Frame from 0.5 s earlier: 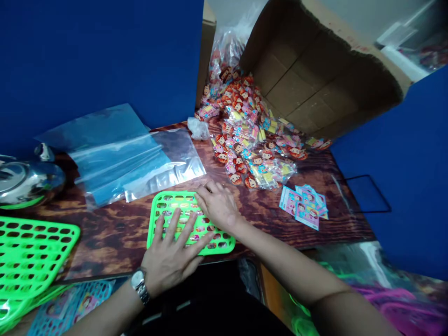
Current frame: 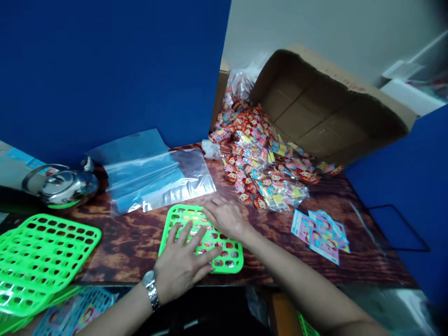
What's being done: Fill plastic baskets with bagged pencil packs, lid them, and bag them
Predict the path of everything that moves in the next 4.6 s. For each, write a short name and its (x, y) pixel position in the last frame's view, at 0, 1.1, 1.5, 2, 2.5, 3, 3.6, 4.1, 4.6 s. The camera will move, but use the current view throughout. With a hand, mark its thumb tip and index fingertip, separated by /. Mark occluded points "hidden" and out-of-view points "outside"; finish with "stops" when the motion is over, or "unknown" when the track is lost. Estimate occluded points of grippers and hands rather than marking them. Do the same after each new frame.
left hand: (213, 267)/(225, 248) (205, 276)/(228, 268) (204, 271)/(227, 265) (207, 278)/(225, 265) (209, 275)/(225, 264) (209, 275)/(223, 263) (206, 279)/(220, 263) (205, 272)/(223, 263) (205, 273)/(223, 262)
right hand: (205, 211)/(205, 209) (201, 208)/(200, 207) (199, 207)/(203, 211) (193, 210)/(183, 199) (176, 206)/(178, 210) (175, 207)/(170, 206) (171, 218)/(161, 209) (210, 230)/(202, 208) (223, 289)/(207, 243)

